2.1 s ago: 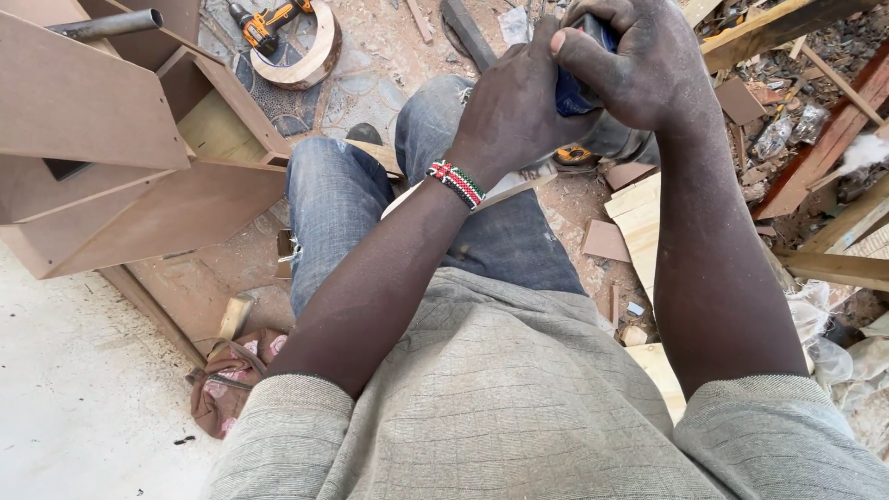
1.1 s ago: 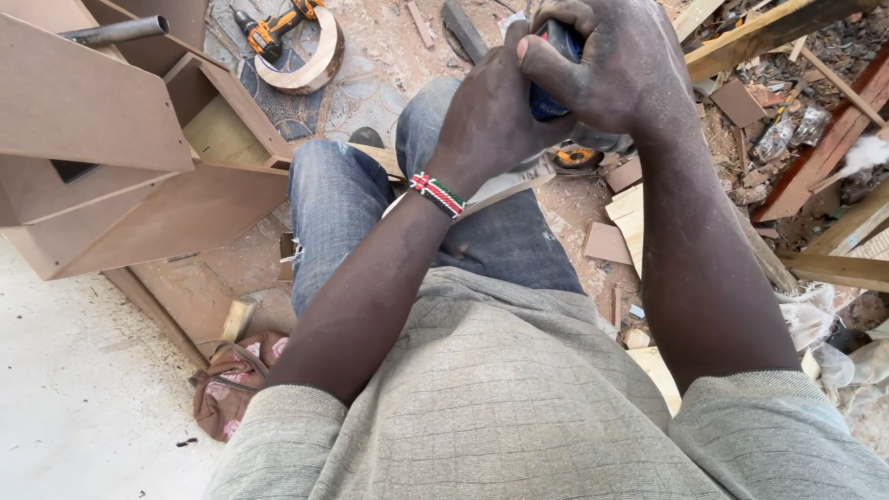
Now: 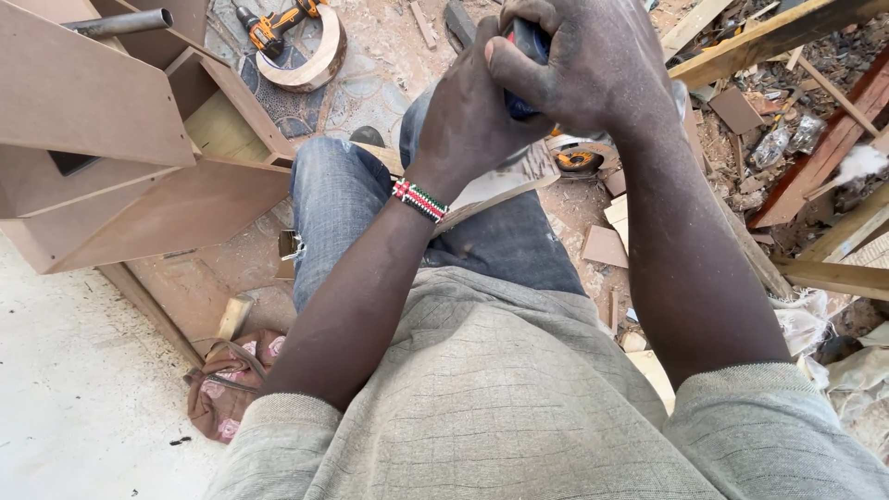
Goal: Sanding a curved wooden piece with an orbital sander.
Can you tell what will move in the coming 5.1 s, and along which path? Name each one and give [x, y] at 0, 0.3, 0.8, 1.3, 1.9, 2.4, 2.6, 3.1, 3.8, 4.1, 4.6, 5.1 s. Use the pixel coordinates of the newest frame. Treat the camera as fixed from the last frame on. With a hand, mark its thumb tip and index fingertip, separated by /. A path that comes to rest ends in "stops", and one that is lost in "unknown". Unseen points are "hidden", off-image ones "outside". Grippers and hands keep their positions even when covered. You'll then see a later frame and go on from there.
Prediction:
blue orbital sander: [522, 100] [514, 104] [509, 113] [507, 106] [504, 116] [496, 115] [494, 121] [503, 113] [542, 100] [544, 100] [562, 104] [572, 105]
left hand: [551, 117]/[525, 32] [550, 116]/[517, 41] [547, 123]/[506, 51] [548, 115]/[508, 33] [547, 122]/[505, 66] [537, 122]/[495, 45] [539, 125]/[496, 64] [543, 120]/[502, 46] [571, 115]/[537, 45] [572, 114]/[550, 28] [588, 125]/[557, 52] [600, 121]/[571, 56]
right hand: [498, 62]/[507, 33] [489, 65]/[502, 37] [481, 76]/[495, 50] [482, 64]/[495, 32] [479, 69]/[491, 43] [468, 68]/[482, 38] [468, 68]/[483, 46] [477, 68]/[491, 44] [521, 58]/[529, 37] [525, 59]/[537, 28] [538, 55]/[551, 39] [552, 65]/[565, 37]

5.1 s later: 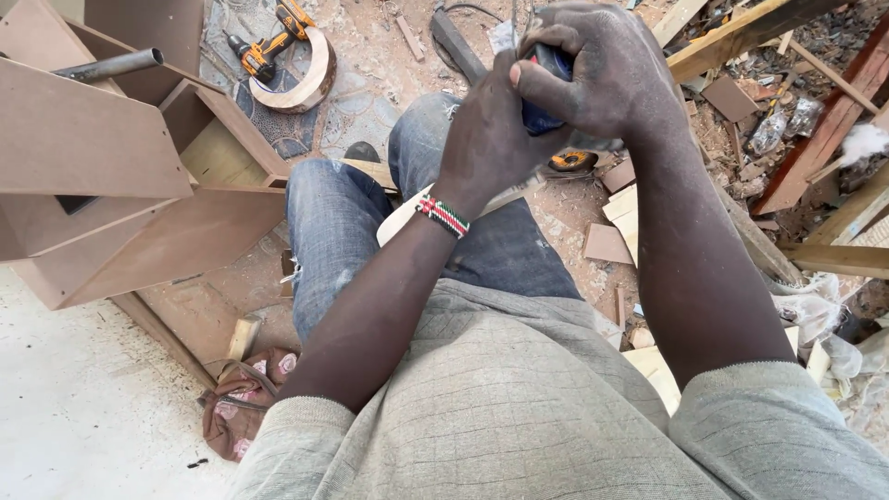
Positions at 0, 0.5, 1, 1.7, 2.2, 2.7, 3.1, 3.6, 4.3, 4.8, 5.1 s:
blue orbital sander: [543, 118] [559, 120] [570, 112] [578, 108] [569, 111] [582, 129] [597, 143] [562, 132] [534, 137] [510, 123] [480, 132]
curved pale wooden piece: [479, 206] [479, 206] [479, 206] [479, 206] [479, 206] [480, 182] [481, 195] [471, 199] [457, 193] stops
left hand: [573, 131]/[538, 72] [581, 135]/[548, 64] [590, 130]/[556, 59] [598, 127]/[566, 61] [581, 125]/[552, 69] [516, 197]/[472, 124] [501, 222]/[458, 176] [500, 222]/[451, 181] [468, 221]/[420, 188] [465, 225]/[423, 185] [461, 227]/[414, 187]
right hand: [519, 83]/[531, 54] [541, 79]/[548, 63] [552, 69]/[560, 53] [561, 65]/[566, 54] [540, 76]/[562, 44] [586, 78]/[598, 73] [598, 92]/[615, 83] [560, 86]/[578, 69] [532, 87]/[557, 77] [507, 72]/[530, 44] [463, 73]/[487, 41]

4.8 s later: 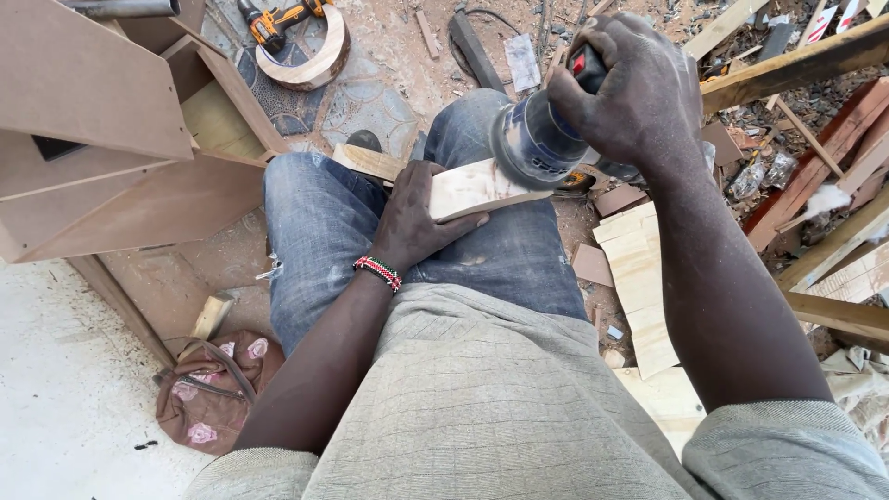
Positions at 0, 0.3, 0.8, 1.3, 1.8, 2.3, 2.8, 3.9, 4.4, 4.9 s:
blue orbital sander: [550, 125] [521, 129] [516, 133] [519, 124] [512, 137] [503, 133] [521, 105] [520, 92] [510, 91] [470, 98]
curved pale wooden piece: [475, 189] [468, 189] [465, 189] [464, 190] [457, 192] [449, 201] [486, 216] stops
left hand: [483, 222]/[445, 176] [479, 223]/[436, 177] [478, 221]/[437, 177] [478, 220]/[437, 176] [477, 219]/[436, 174] [471, 221]/[412, 145] [542, 157]/[517, 95] [536, 140]/[522, 87] [519, 141]/[512, 88] [482, 132]/[481, 82]
right hand: [558, 73]/[583, 48] [516, 67]/[543, 39] [513, 68]/[539, 42] [524, 67]/[547, 47] [519, 79]/[536, 55] [504, 75]/[528, 51] [505, 73]/[530, 48] [503, 53]/[523, 32] [488, 59]/[507, 39] [439, 91]/[463, 74]

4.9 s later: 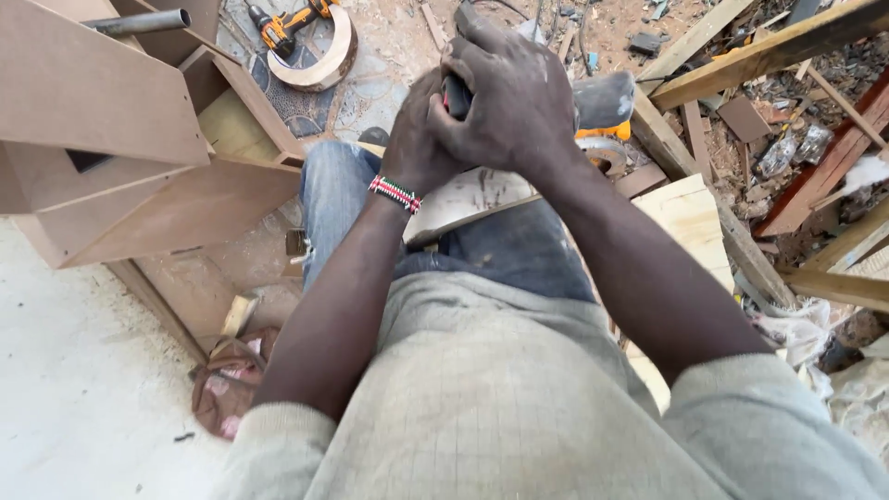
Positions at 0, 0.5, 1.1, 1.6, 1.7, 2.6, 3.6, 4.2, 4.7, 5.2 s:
blue orbital sander: [465, 111] [455, 26] [473, 137] [470, 149] [466, 151] [462, 147] [471, 147] [463, 155] [461, 153] [459, 168]
left hand: [480, 143]/[475, 96] [480, 83]/[448, 8] [504, 169]/[474, 142] [500, 180]/[463, 141] [498, 183]/[461, 144] [499, 183]/[456, 136] [505, 182]/[458, 127] [498, 190]/[445, 135] stops
right hand: [435, 105]/[457, 89] [410, 57]/outside [398, 112]/[443, 99] [403, 112]/[437, 104] [402, 119]/[436, 107] [407, 122]/[434, 118] [416, 118]/[430, 126] [402, 133]/[415, 138] [405, 125]/[417, 130] [406, 142]/[419, 139]

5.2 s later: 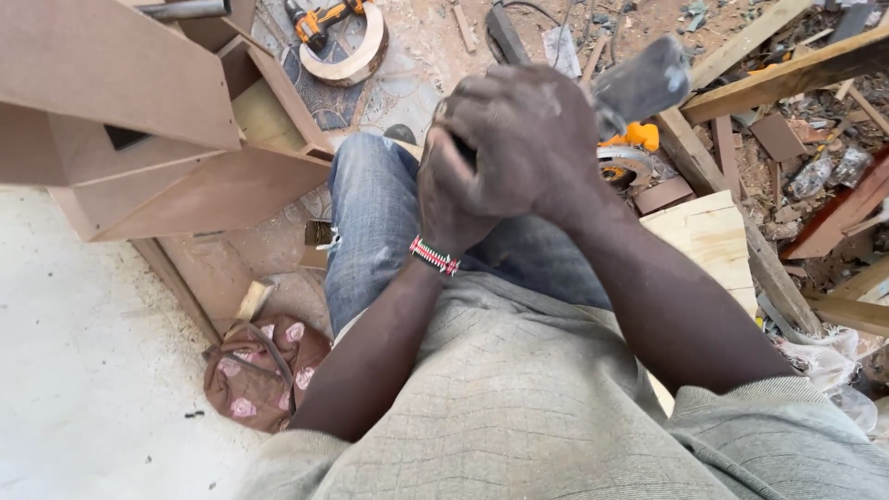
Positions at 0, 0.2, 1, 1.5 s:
blue orbital sander: [493, 153] [494, 151] [499, 161] [502, 122]
left hand: [533, 180]/[475, 115] [532, 180]/[473, 111] [536, 184]/[472, 114] [533, 157]/[484, 101]
right hand: [443, 123]/[455, 120] [443, 125]/[455, 116] [450, 132]/[464, 133] [448, 83]/[466, 91]

